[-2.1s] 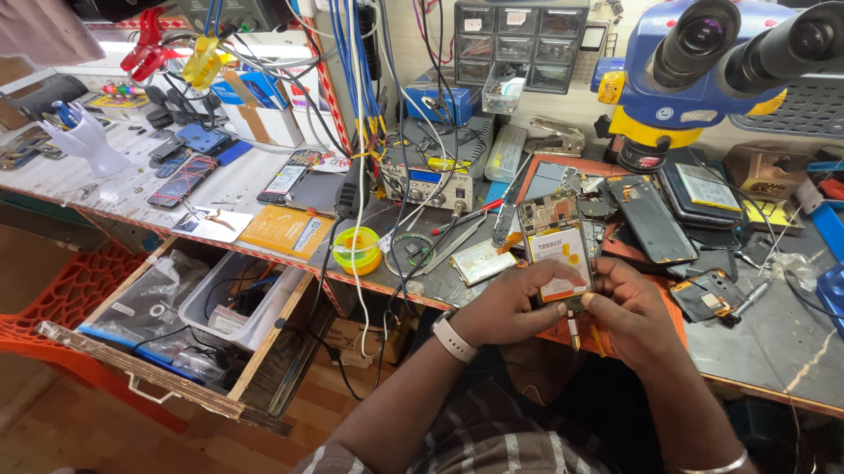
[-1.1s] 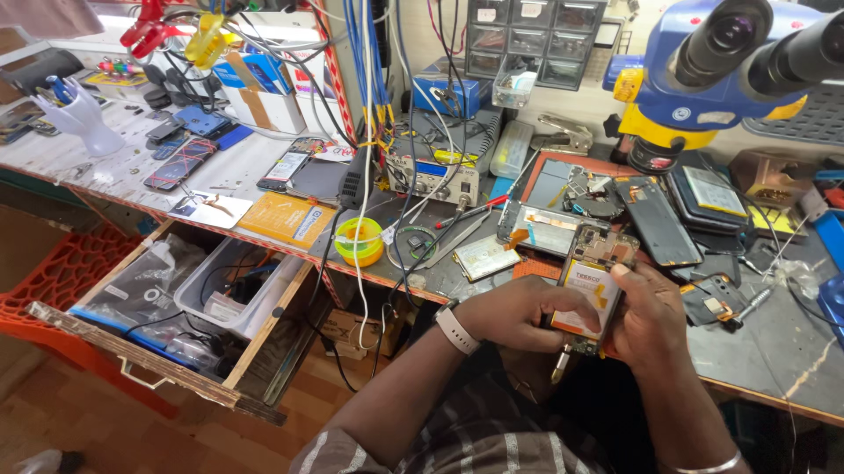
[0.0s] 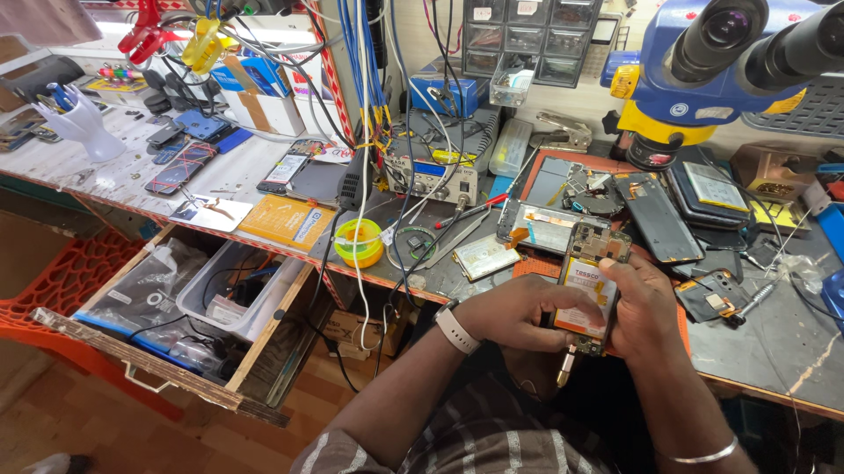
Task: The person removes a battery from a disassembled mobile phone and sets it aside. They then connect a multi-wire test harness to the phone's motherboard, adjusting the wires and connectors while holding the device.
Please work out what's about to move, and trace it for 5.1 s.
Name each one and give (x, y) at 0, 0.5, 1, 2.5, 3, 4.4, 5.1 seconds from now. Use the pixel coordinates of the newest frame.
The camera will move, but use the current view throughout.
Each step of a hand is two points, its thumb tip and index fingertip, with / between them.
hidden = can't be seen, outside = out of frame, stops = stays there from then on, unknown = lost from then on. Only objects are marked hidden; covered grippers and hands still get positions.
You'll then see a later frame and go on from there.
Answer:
opened mobile phone with exposed boards: (589, 288) (577, 287) stops
left hand: (568, 347)/(598, 324) (570, 318)/(574, 229) (570, 316)/(576, 231) (565, 321)/(580, 240) (568, 321)/(583, 240) (568, 322)/(583, 237) (564, 318)/(576, 233)
right hand: (611, 266)/(592, 249) (601, 263)/(579, 254) (601, 271)/(603, 256) (594, 278)/(604, 264) (595, 279)/(596, 264) (595, 270)/(586, 245) (625, 264)/(614, 249)

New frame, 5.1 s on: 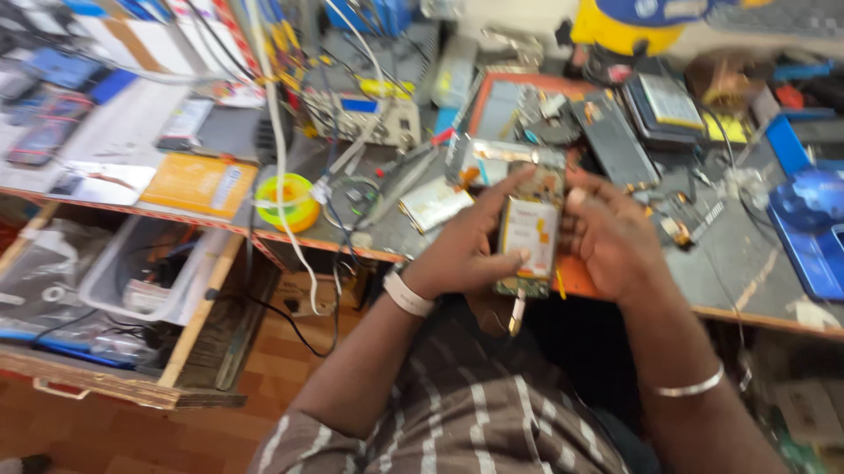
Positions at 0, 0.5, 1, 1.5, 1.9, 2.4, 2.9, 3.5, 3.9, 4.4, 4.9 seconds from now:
opened mobile phone with exposed boards: (530, 229) (538, 226) (541, 229) (546, 239) (542, 236) (542, 235) (539, 233) (536, 228) (532, 222) stops
left hand: (522, 259)/(530, 167) (526, 259)/(533, 175) (528, 264)/(534, 180) (532, 271)/(552, 174) (530, 267)/(546, 172) (530, 268)/(546, 174) (533, 265)/(545, 171) (532, 257)/(535, 163) (528, 253)/(522, 160) (527, 250)/(523, 193) (522, 230)/(511, 198)
right hand: (580, 195)/(569, 179) (560, 228)/(550, 190) (564, 237)/(548, 200) (570, 207)/(555, 194) (564, 205)/(552, 193) (567, 205)/(556, 192) (568, 204)/(558, 191) (568, 205)/(563, 185) (546, 230)/(539, 193) (542, 234)/(536, 198) (540, 234)/(537, 196)

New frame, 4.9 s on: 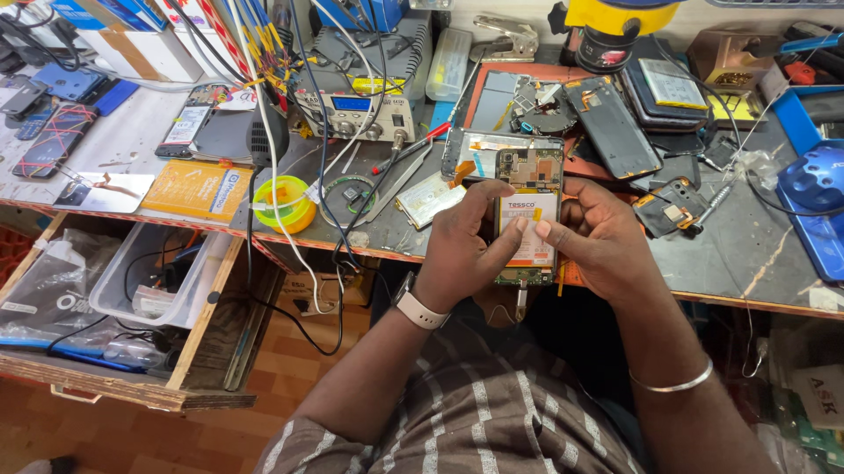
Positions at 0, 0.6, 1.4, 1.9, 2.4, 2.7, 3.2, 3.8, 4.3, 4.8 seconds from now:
opened mobile phone with exposed boards: (527, 217) (532, 220) (533, 214) (531, 217) (536, 223) (540, 225) (544, 224) (545, 228) (543, 226) (540, 236)
white and yellow phone battery: (526, 229) (531, 231) (533, 226) (530, 229) (534, 239) (539, 239) (543, 235) (543, 238) (541, 236) (540, 248)
charging cable with gold plug: (521, 303) (519, 302) (522, 297) (519, 302) (522, 307) (529, 307) (528, 306) (534, 310) (529, 309) (540, 320)
left hand: (522, 223)/(509, 190) (524, 222)/(511, 190) (529, 221)/(515, 190) (524, 226)/(511, 193) (530, 236)/(528, 203) (536, 234)/(530, 200) (536, 236)/(539, 177) (538, 238)/(531, 169) (537, 234)/(535, 172) (531, 208)/(522, 165)
right hand: (541, 226)/(537, 188) (541, 229)/(532, 195) (547, 222)/(538, 188) (545, 225)/(536, 192) (557, 203)/(540, 196) (549, 199)/(538, 188) (569, 197)/(547, 184) (567, 198)/(546, 185) (565, 198)/(547, 188) (556, 209)/(537, 197)

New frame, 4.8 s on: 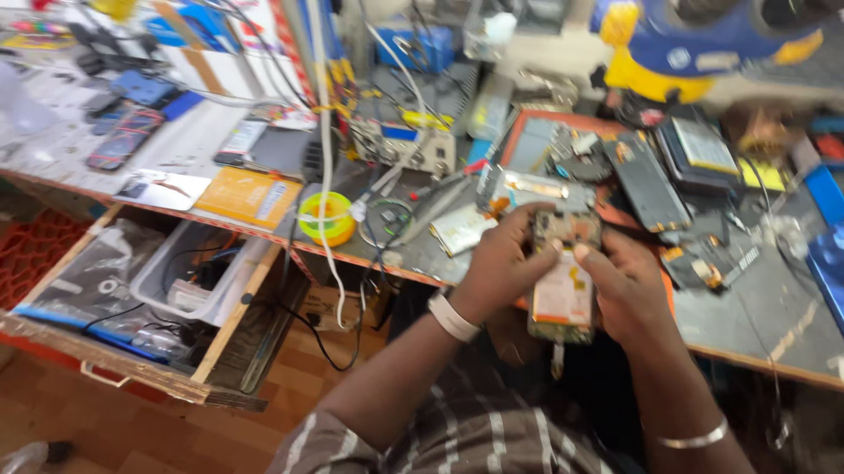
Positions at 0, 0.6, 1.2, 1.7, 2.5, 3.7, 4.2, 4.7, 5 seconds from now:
opened mobile phone with exposed boards: (564, 276) (574, 268) (568, 252) (554, 250) (578, 257) (563, 255) (553, 259) stops
white and yellow phone battery: (563, 288) (576, 281) (574, 262) (557, 259) (579, 256) hidden hidden hidden hidden
charging cable with gold plug: (558, 361) (574, 351) (586, 337) (596, 332) hidden hidden hidden hidden hidden
left hand: (558, 249)/(552, 206) (563, 239)/(556, 203) (550, 226)/(540, 196) (510, 207)/(520, 201) (523, 222)/(537, 215) (541, 265)/(519, 246) stops
right hand: (582, 252)/(563, 239) (591, 238)/(573, 231) (598, 247)/(585, 230) (589, 264)/(583, 236) (585, 295)/(594, 258) (578, 261)/(590, 237) (567, 271)/(577, 253) (573, 262)/(579, 254) (572, 261)/(582, 253)

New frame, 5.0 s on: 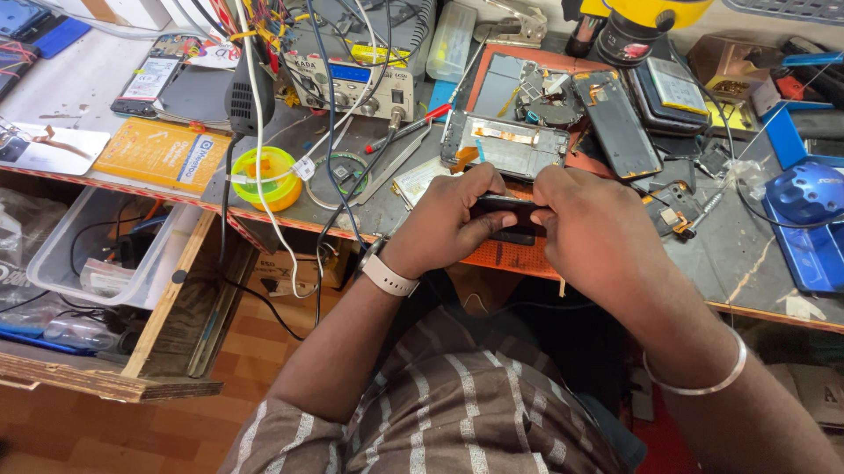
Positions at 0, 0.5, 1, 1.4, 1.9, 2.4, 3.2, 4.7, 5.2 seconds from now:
white and yellow phone battery: hidden hidden hidden hidden (525, 209) (534, 191) (542, 224) stops
left hand: (513, 220)/(492, 200) (511, 217)/(490, 198) (512, 218)/(489, 201) (513, 220)/(491, 201) (517, 226)/(514, 193) (504, 176)/(508, 173) (503, 184)/(507, 168) (507, 188)/(510, 177) (502, 184)/(506, 176)
right hand: (541, 214)/(552, 205) (540, 213)/(551, 204) (542, 215)/(551, 204) (540, 216)/(549, 201) (549, 229)/(558, 217) (528, 232)/(533, 204) (530, 202)/(526, 180) (523, 197)/(519, 182) (528, 195)/(521, 183)

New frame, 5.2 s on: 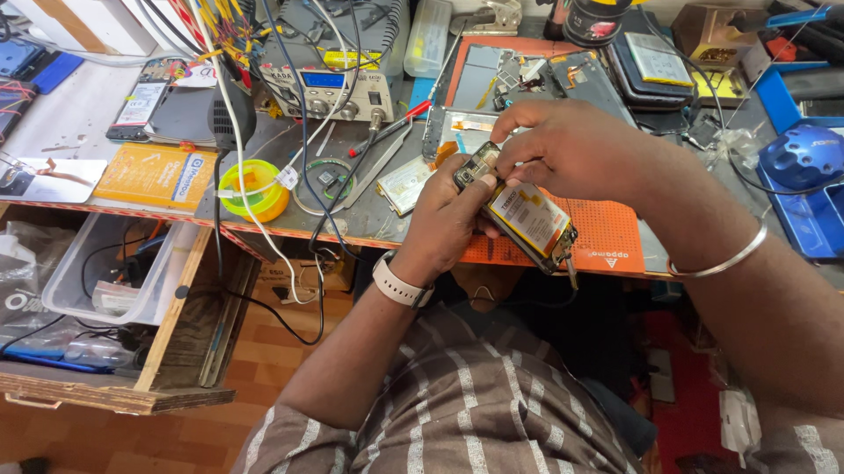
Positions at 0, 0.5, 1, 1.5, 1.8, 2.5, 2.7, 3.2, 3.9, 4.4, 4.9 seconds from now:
opened mobile phone with exposed boards: (517, 208) (516, 202) (516, 189) (527, 193) (516, 197) stops
white and yellow phone battery: (527, 215) (528, 210) (529, 195) (618, 134) (602, 168) (603, 175) stops
charging cable with gold plug: (572, 273) (575, 269) (571, 264) (566, 259) (564, 256) (556, 258) (570, 260) (569, 249) (587, 262) stops
left hand: (490, 176)/(495, 167) (487, 171)/(494, 167) (494, 177)/(485, 155) (492, 162)/(485, 139) (484, 171)/(492, 161) (473, 172)/(481, 157) (471, 173)/(478, 153) (473, 172)/(481, 152) (478, 173)/(485, 153) (477, 171)/(485, 153) (473, 168)/(481, 152)
right hand: (517, 184)/(509, 173) (514, 184)/(507, 149) (519, 232)/(542, 150) (619, 114)/(617, 115) (619, 152)/(644, 128) (556, 267)/(572, 252) (573, 254)/(584, 242) (568, 253)/(580, 243) (567, 245)/(576, 238) (568, 248)/(574, 236) (574, 249)/(581, 241)

